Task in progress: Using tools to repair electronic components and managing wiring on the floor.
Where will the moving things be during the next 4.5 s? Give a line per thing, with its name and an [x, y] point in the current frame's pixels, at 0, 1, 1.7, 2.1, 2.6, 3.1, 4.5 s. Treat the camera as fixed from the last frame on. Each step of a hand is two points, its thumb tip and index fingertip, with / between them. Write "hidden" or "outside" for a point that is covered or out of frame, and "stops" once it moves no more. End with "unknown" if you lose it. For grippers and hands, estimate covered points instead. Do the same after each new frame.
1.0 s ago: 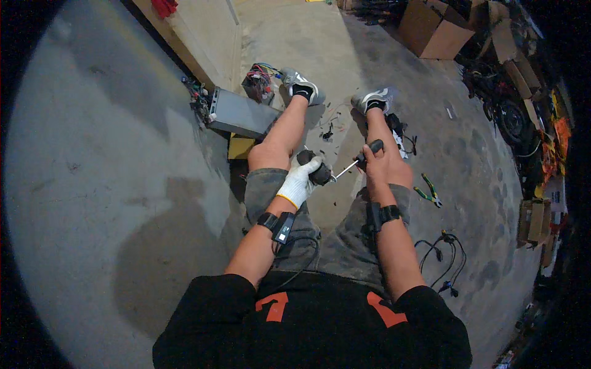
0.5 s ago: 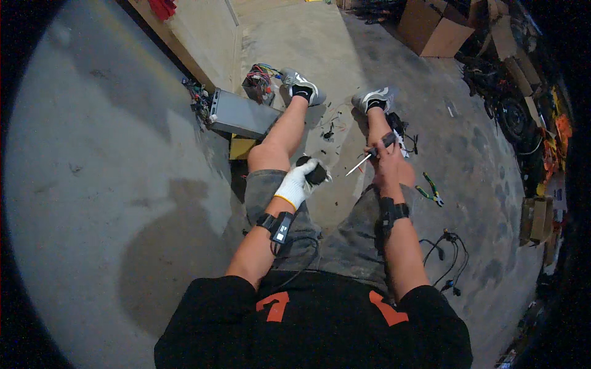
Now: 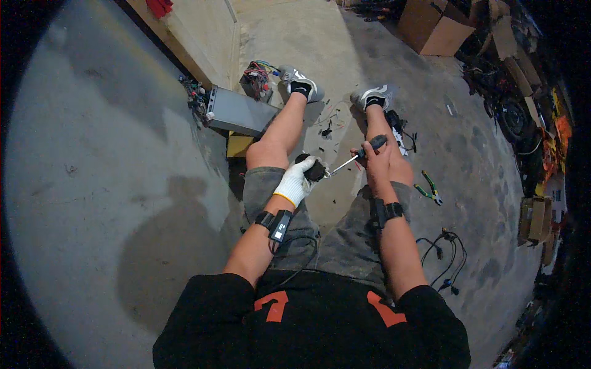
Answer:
black electronic module with white bracket: [312, 169] [311, 171] [320, 180] [326, 178] [319, 172] [291, 167] hidden
black-handled screwdriver: [362, 153] [377, 150] [370, 150] [366, 148] [362, 148] [363, 174] [444, 239]
left hand: [311, 157]/[313, 158] [300, 146]/[315, 151] [316, 152]/[329, 166] [329, 166]/[328, 161] [325, 168]/[320, 157] [284, 147]/[310, 151] [305, 159]/[311, 165]
right hand: [366, 144]/[383, 135] [390, 140]/[394, 140] [386, 139]/[397, 139] [378, 138]/[392, 139] [373, 140]/[388, 139] [370, 142]/[368, 143] [447, 216]/[447, 218]

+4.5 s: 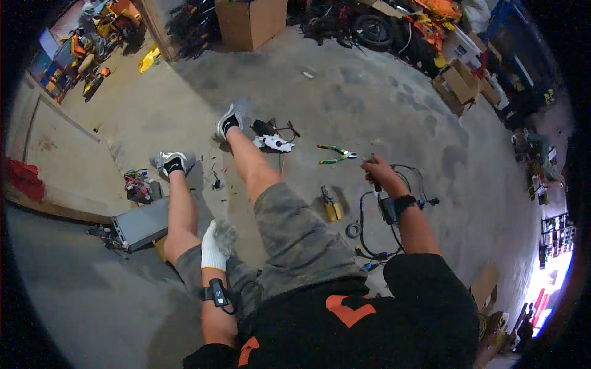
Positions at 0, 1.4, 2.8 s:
black-handled screwdriver: [377, 184] [324, 148] [401, 177]
left hand: [212, 221]/[221, 220] [227, 219]/[236, 220] [184, 220]/[190, 218]
right hand: [363, 165]/[365, 165] [308, 129]/[310, 126] [373, 140]/[376, 136]

